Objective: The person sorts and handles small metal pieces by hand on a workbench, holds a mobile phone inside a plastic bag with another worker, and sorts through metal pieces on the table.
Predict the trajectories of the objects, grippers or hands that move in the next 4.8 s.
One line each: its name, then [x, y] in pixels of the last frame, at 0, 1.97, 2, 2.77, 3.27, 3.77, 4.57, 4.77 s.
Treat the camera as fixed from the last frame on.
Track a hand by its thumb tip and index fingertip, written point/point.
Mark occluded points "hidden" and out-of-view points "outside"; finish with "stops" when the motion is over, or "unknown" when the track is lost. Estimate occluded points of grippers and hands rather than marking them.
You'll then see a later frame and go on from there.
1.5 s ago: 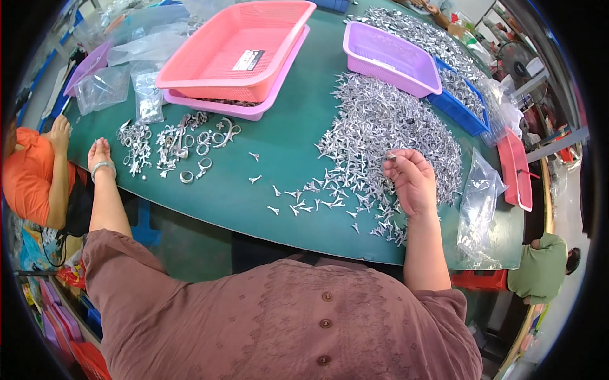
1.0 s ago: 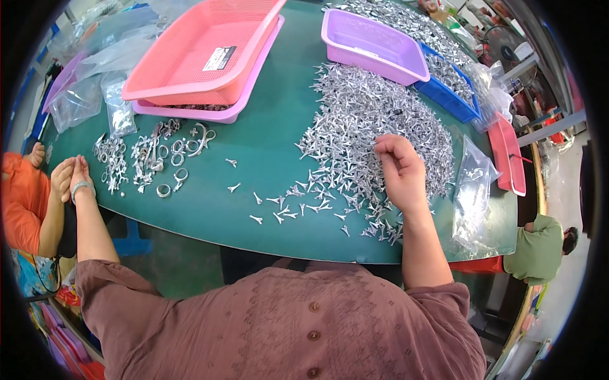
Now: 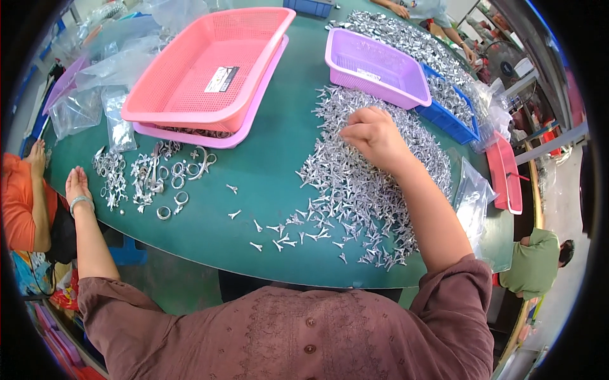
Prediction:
right hand: [351, 141]/[345, 140] [384, 163]/[377, 148] [385, 164]/[379, 150] [396, 158]/[395, 154] [401, 152]/[399, 156] [395, 157]/[387, 157] [389, 173]/[388, 173] [387, 173]/[386, 173]

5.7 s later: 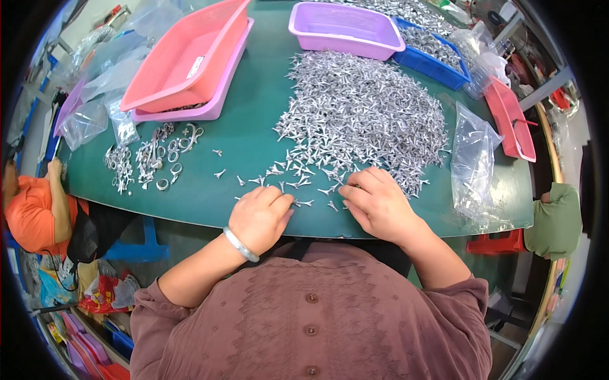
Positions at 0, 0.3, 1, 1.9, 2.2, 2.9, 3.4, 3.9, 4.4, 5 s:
left hand: [288, 212]/[292, 200] [293, 207]/[299, 195] [332, 187]/[346, 169] [369, 171]/[374, 142] [363, 190]/[375, 166] [237, 200]/[235, 182] [261, 197]/[261, 173] [267, 170]/[269, 150] [261, 119]/[261, 118] [297, 148]/[306, 145]
right hand: [350, 204]/[345, 195] [360, 206]/[354, 192] [398, 200]/[397, 188] [398, 199]/[402, 182] [415, 189]/[419, 189] [429, 181]/[427, 171] [373, 199]/[365, 178] [355, 167]/[344, 150] [337, 169]/[329, 149] [367, 122]/[363, 116]

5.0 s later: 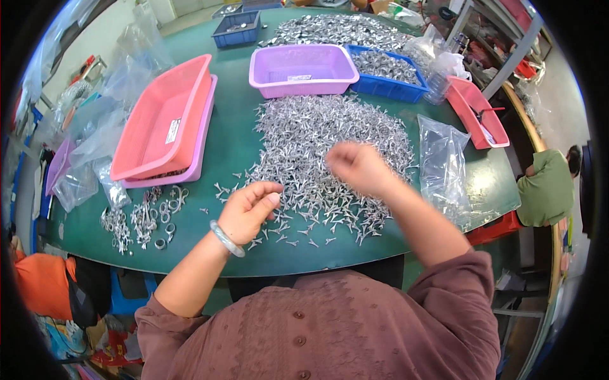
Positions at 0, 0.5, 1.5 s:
left hand: [275, 197]/[283, 193] [215, 228]/[212, 207] [299, 182]/[304, 150]
right hand: [335, 161]/[331, 155] [381, 87]/[383, 69] [337, 165]/[327, 144]

